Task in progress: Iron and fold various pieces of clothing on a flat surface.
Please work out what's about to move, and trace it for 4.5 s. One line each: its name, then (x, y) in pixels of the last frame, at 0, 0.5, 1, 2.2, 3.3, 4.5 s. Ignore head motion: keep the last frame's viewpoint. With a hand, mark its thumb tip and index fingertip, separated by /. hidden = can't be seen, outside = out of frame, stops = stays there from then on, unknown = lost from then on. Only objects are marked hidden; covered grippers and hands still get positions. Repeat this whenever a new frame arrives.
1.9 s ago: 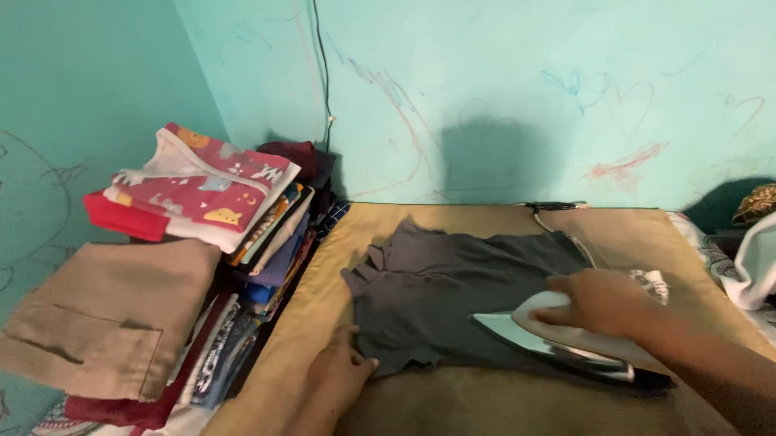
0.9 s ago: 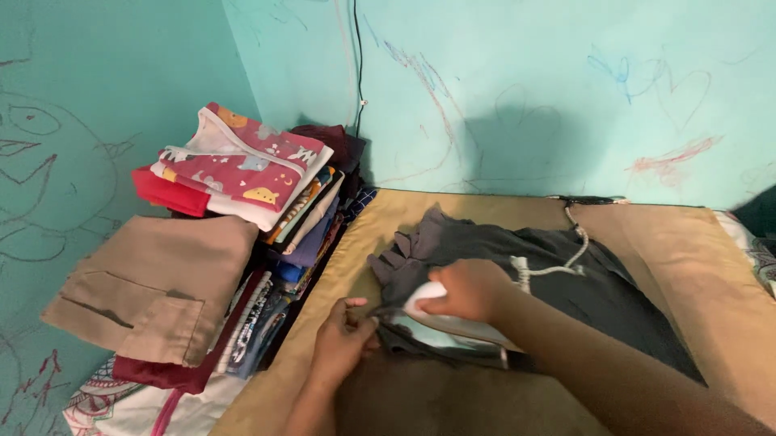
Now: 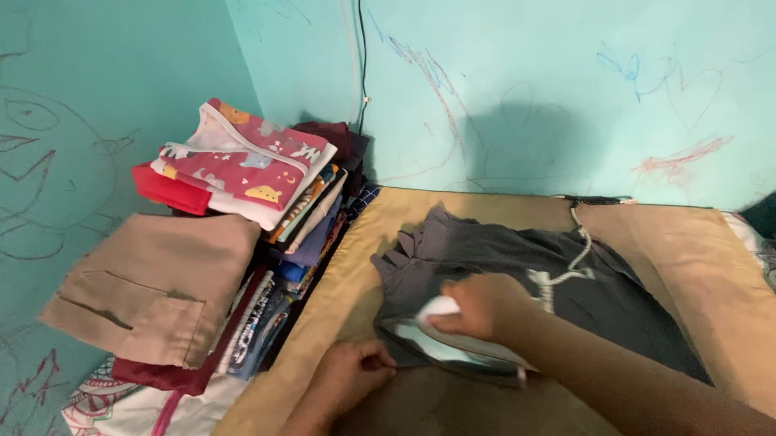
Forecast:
white clothes iron: (463, 338) (451, 342) (476, 331) (679, 335) outside outside
dark gray buttoned shirt: (521, 291) (528, 300) (531, 302) (521, 296) (533, 294) (529, 361)
left hand: (388, 376)/(386, 367) (363, 304)/(360, 318) (393, 289)/(376, 266) (394, 314)/(360, 283) (353, 152)/(343, 132) (394, 340)/(384, 340)
right hand: (430, 325)/(454, 307) (411, 322)/(437, 307) (438, 303)/(466, 293) (640, 288)/(674, 287) outside (651, 359)/(630, 353)

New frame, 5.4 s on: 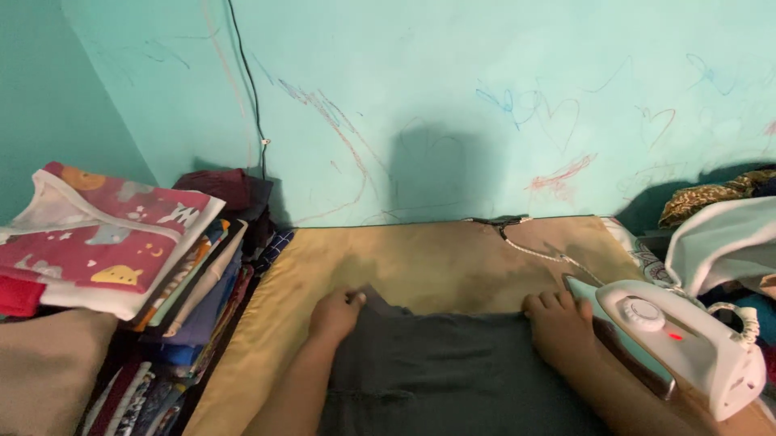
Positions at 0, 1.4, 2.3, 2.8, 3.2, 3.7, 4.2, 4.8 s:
white clothes iron: (667, 339) (573, 338) (432, 337) (384, 331) (387, 332) (397, 353) (381, 355) (443, 335)
dark gray buttoned shirt: (455, 388) (474, 388) (454, 391) (459, 390) (458, 392) (446, 394) (442, 396) (441, 388)
left hand: (362, 295)/(350, 299) (365, 288)/(360, 288) (324, 327)/(317, 332) (300, 328)/(293, 335) (316, 323)/(300, 338) (312, 341)/(300, 335) (304, 342)/(286, 334) (301, 346)/(290, 345)
right hand: (534, 315)/(529, 307) (548, 325)/(574, 309) (403, 316)/(431, 299) (363, 307)/(384, 289) (364, 296)/(388, 284) (378, 342)/(397, 315) (363, 342)/(387, 316) (415, 311)/(438, 288)

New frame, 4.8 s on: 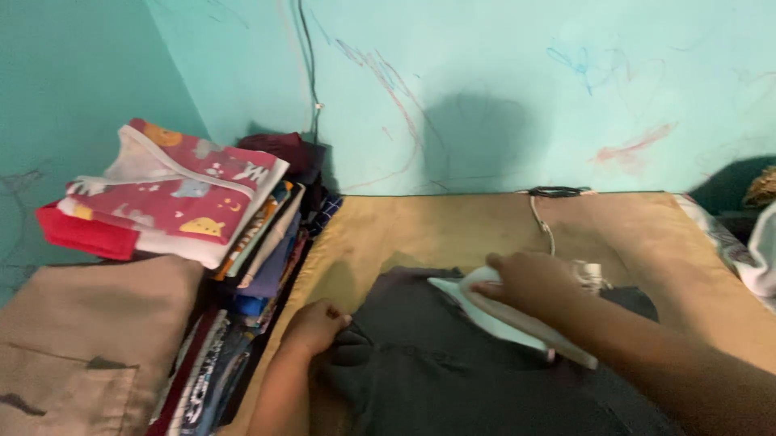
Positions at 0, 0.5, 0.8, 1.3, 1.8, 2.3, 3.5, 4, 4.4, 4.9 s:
white clothes iron: (509, 315) (646, 330) (640, 380) (616, 346) (607, 323) (750, 346) outside stops
dark gray buttoned shirt: (485, 369) (507, 368) (514, 370) (514, 370) (514, 370) (514, 370) (544, 249) (521, 302) (514, 320) (513, 319)
left hand: (349, 320)/(337, 318) (348, 317)/(338, 314) (449, 337)/(424, 295) (456, 351)/(429, 306) (452, 357)/(424, 308) (452, 352)/(423, 305) (364, 165)/(343, 154) (385, 323)/(377, 305) (376, 359)/(366, 333) (437, 342)/(426, 300)
right hand: (472, 291)/(494, 268) (609, 300)/(629, 284) (615, 373)/(636, 346) (590, 334)/(602, 311) (561, 301)/(567, 273) (702, 316)/(735, 289) (745, 169)/(732, 147) (691, 345)/(678, 330) (676, 381)/(666, 349) (654, 365)/(643, 313)

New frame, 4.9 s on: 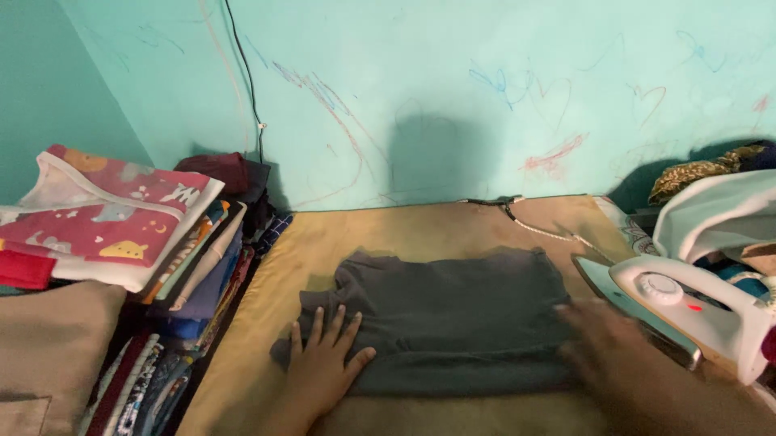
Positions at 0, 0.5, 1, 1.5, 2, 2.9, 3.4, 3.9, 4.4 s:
white clothes iron: (679, 309) (654, 308) (511, 368) (345, 364) (511, 313) (409, 279) (408, 272) (589, 275) (632, 272)
left hand: (371, 350)/(357, 310) (299, 321)/(273, 318) (301, 319)/(281, 314) (289, 322)/(273, 315) (286, 332)/(276, 320) (321, 280)/(312, 285) (333, 289)/(319, 292) (336, 290)/(320, 292) (354, 264)/(347, 265)
right hand: (567, 354)/(558, 307) (641, 273)/(650, 251) (523, 346)/(499, 321) (350, 342)/(362, 320) (494, 283)/(508, 275) (397, 278)/(404, 263) (388, 265)/(400, 249) (568, 251)/(583, 237) (522, 280)/(510, 258)

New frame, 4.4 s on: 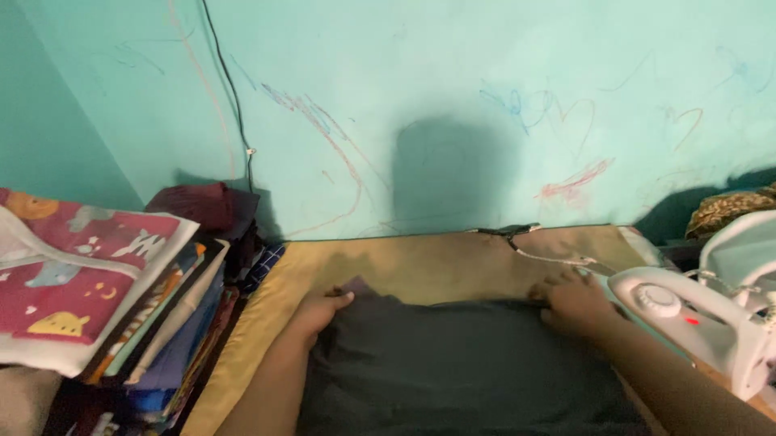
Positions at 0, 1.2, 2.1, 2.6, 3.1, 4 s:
white clothes iron: (685, 323) (685, 323) (685, 323) (685, 323) (685, 323) (660, 330)
dark gray buttoned shirt: (461, 375) (455, 401) (511, 388) (567, 413) outside outside
left hand: (350, 298)/(343, 297) (293, 354)/(250, 351) (513, 321)/(512, 297) (533, 393)/(490, 339) (531, 409)/(494, 347) (446, 343)/(428, 337)
right hand: (540, 319)/(525, 291) (502, 387)/(511, 340) (537, 331)/(482, 309) (683, 380)/(619, 346) (535, 383)/(542, 332) (633, 289)/(646, 258)

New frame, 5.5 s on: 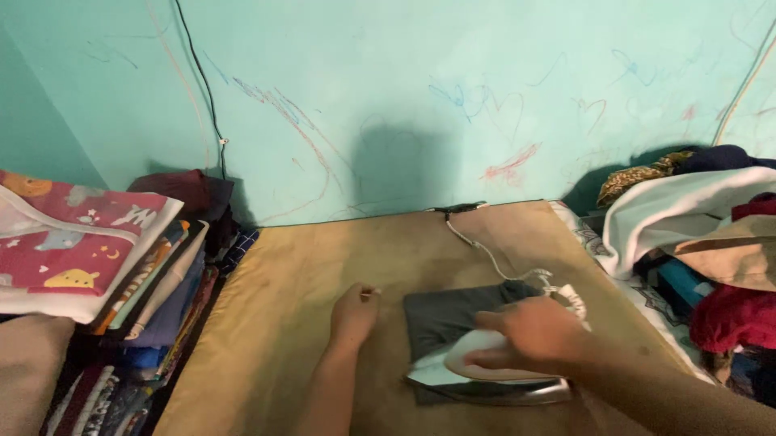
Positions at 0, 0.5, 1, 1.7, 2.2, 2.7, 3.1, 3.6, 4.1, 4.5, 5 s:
white clothes iron: (495, 367) (583, 378) (619, 255) (645, 281) (645, 281) (645, 281) (645, 281) hidden hidden hidden hidden
dark gray buttoned shirt: (475, 337) (475, 337) (505, 354) (513, 358) (468, 312) (386, 319) (365, 305) (308, 265) (59, 213) (72, 251) (81, 253)
left hand: (376, 291)/(370, 291) (432, 330)/(417, 335) (434, 326)/(428, 334) (472, 313)/(464, 307) (412, 305)/(459, 327) (300, 329)/(357, 276) (276, 313)/(327, 254) (159, 279)/(237, 213) outside outside (55, 214)/(4, 189)
right hand: (473, 364)/(486, 336) (552, 352)/(561, 328) (647, 241)/(636, 244) (493, 287)/(476, 304) (451, 270)/(434, 266) (460, 372)/(433, 367) (458, 283)/(422, 297) (396, 227)/(382, 225) (180, 172)/(178, 167) (174, 212)/(174, 211) (97, 242)/(108, 189)

